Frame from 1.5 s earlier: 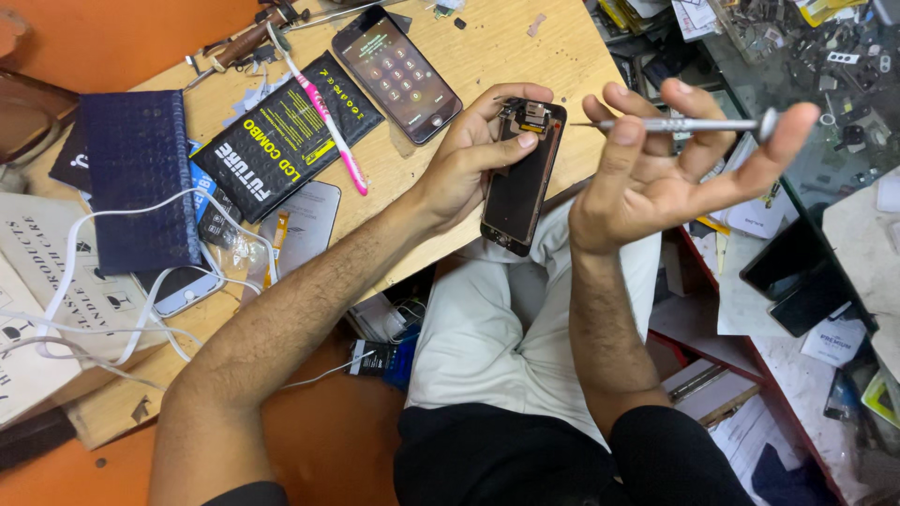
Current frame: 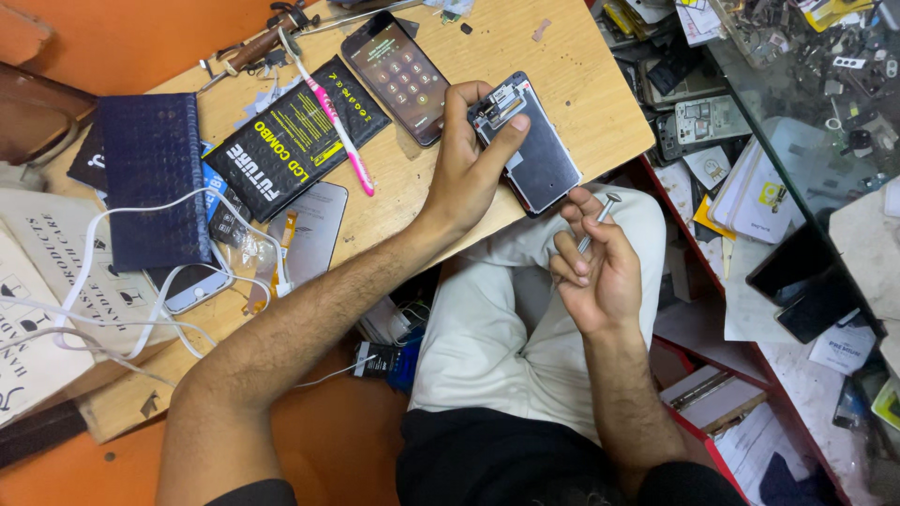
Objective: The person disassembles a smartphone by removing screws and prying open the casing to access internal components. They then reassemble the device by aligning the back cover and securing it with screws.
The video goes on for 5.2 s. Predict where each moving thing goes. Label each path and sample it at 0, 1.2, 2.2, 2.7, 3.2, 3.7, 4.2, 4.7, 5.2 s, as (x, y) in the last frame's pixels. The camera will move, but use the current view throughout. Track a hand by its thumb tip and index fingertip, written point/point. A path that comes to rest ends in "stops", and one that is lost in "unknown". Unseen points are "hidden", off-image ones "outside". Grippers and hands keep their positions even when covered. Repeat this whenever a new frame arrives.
silver precision screwdriver: (591, 235) (616, 190) (741, 112) (719, 106) (696, 101) (675, 96) (611, 109) (596, 118) (572, 140)
phone display assembly with red backing: (526, 145) (515, 170) (530, 154) (523, 156) (507, 173) (529, 178) (517, 174) (509, 174) (508, 172)
metal display shield plate: (536, 159) (540, 147) (678, 49) (588, 26) (501, 3) hidden hidden hidden hidden
left hand: (519, 123)/(497, 98) (481, 100)/(501, 101) (523, 146)/(503, 102) (522, 144)/(510, 96) (515, 159)/(514, 104) (528, 179)/(530, 126) (527, 229)/(528, 168) (521, 224)/(524, 170) (519, 222)/(521, 167)
right hand: (593, 223)/(575, 196) (591, 180)/(596, 158) (706, 88)/(722, 63) unknown

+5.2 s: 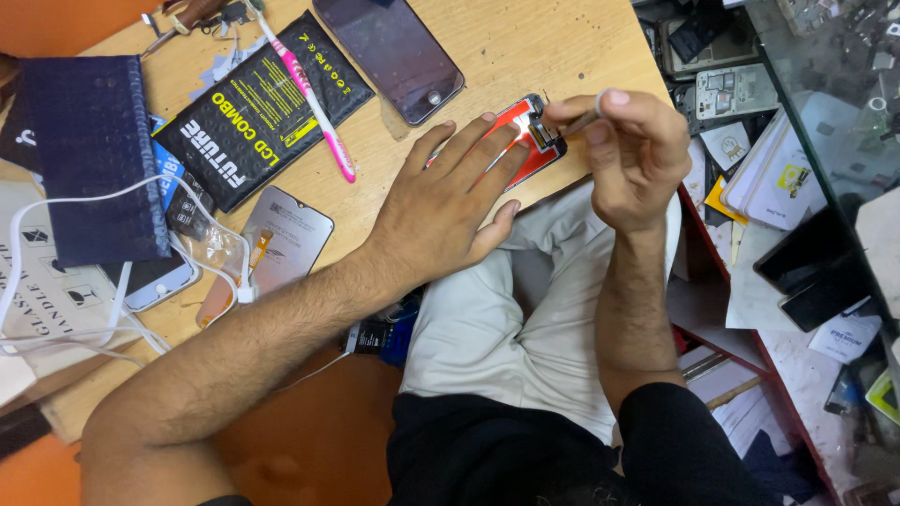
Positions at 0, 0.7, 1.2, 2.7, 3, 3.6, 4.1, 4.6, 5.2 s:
silver precision screwdriver: (579, 121) (590, 113) (594, 112) (675, 53) (667, 24) (653, 25) (611, 59) (595, 70) (584, 89)
right hand: (581, 129)/(620, 96) (604, 107)/(641, 75) (582, 117)/(637, 85) (660, 58)/(753, 21) (644, 28)/(673, 2) (630, 40)/outside (591, 76)/(692, 17) (570, 93)/(655, 27) (576, 103)/(623, 59)

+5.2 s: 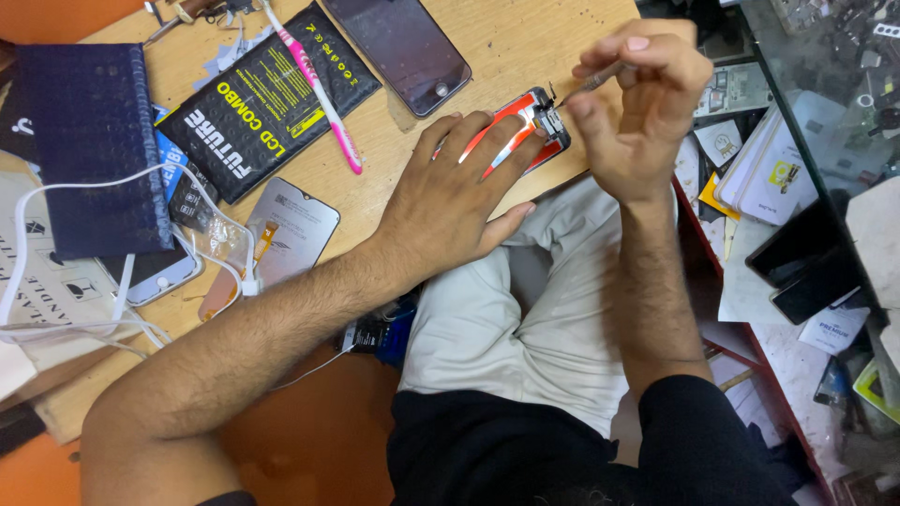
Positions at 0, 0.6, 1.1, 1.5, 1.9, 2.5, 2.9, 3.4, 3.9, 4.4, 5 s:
silver precision screwdriver: (596, 79) (582, 80) (583, 78) (595, 67) (642, 52) (618, 54) (610, 59) stops
right hand: (587, 93)/(637, 48) (597, 66)/(626, 31) (595, 63)/(620, 26) (584, 73)/(623, 27) (612, 64)/outside (589, 71)/(626, 15) (583, 74)/(618, 22) (581, 76)/(611, 33) (580, 76)/(610, 32) (580, 83)/(697, 9) (583, 76)/(683, 2)

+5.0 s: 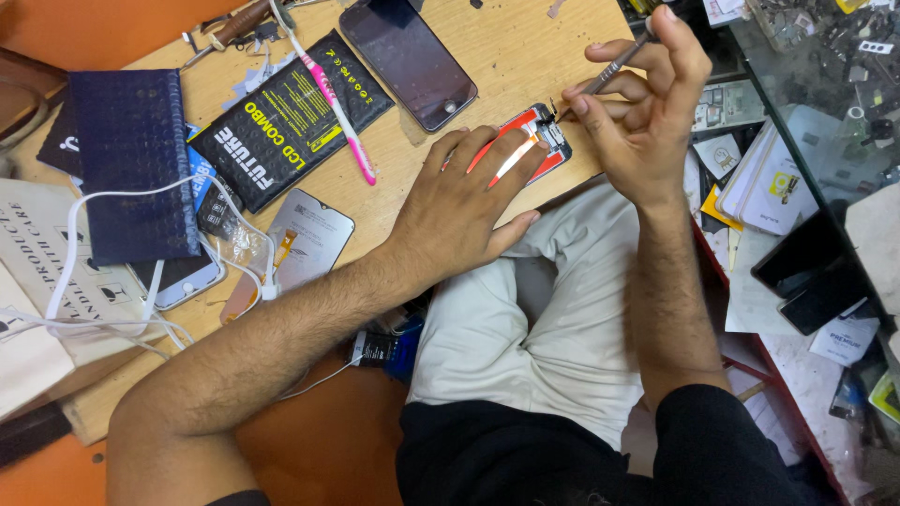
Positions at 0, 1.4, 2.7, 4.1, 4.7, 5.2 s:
silver precision screwdriver: (605, 74) (587, 99) (613, 75) (588, 131) (623, 124) (669, 52)
small metal earpiece bracket: hidden hidden (548, 134) (544, 135) (567, 131) (617, 58)
right hand: (581, 95)/(669, 26) (570, 117)/(626, 67) (597, 95)/(670, 39) (557, 138)/(559, 117) (575, 132)/(586, 115) (621, 63)/(631, 48)

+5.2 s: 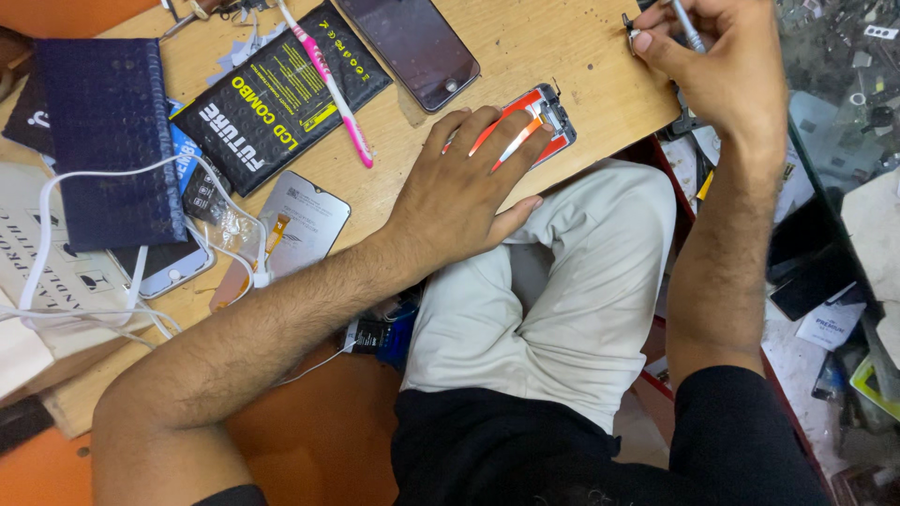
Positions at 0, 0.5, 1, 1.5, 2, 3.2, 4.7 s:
silver precision screwdriver: (686, 25) (675, 29) (639, 179) (599, 209) (676, 180) (637, 174) (623, 108)
phone display assembly with red backing: (513, 136) (515, 137) (522, 151) (534, 165) (568, 176) (609, 128) (582, 55)
home button with flex cable: hidden hidden hidden hidden (489, 179) (534, 197) (546, 136)
left hand: (537, 205)/(541, 129) (537, 205)/(543, 129) (537, 206)/(540, 150) (546, 204)/(542, 175) (536, 176)/(542, 139) (532, 186)/(562, 159) (522, 143)/(531, 117)
right hand: (635, 37)/(645, 21) (638, 32)/(642, 18) (605, 168)/(614, 157) (567, 187)/(586, 174) (628, 159)/(641, 146) (612, 157)/(616, 119) (568, 101)/(589, 47)

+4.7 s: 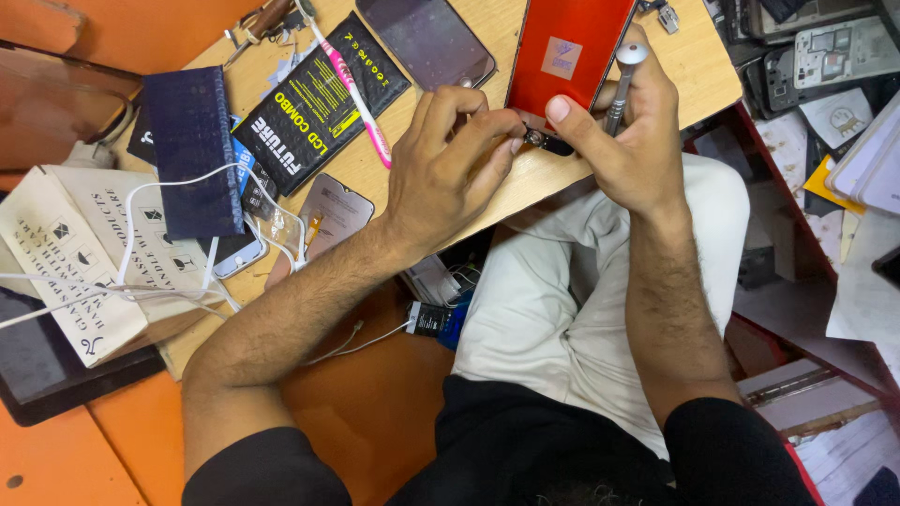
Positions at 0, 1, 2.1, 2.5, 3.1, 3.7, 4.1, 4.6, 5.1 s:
silver precision screwdriver: (619, 101) (615, 98) (627, 81) (712, 57) (671, 74) (719, 73) (689, 96) (562, 112) (656, 82)
phone display assembly with red backing: (567, 53) (560, 64) (573, 57) (643, 37) (619, 46) (660, 45) (621, 63) (368, 83) (173, 145)
home button with flex cable: (536, 138) (531, 140) (541, 136) (604, 79) (587, 94) (557, 89) (550, 90) (541, 91) (532, 93)
left hand: (514, 147)/(512, 122) (510, 148)/(506, 129) (516, 145)/(510, 130) (517, 123)/(516, 110) (571, 117)/(579, 76) (552, 99)/(541, 86) (537, 112)/(537, 80) (310, 135)/(320, 104) (115, 160)/(119, 158)
right hand: (556, 101)/(577, 44) (554, 101)/(577, 30) (567, 85)/(589, 40) (643, 41)/(676, 12) (612, 55)/(652, 12) (661, 42)/(703, 9) (627, 82)/(658, 27) (543, 122)/(531, 100) (615, 69)/(616, 44)

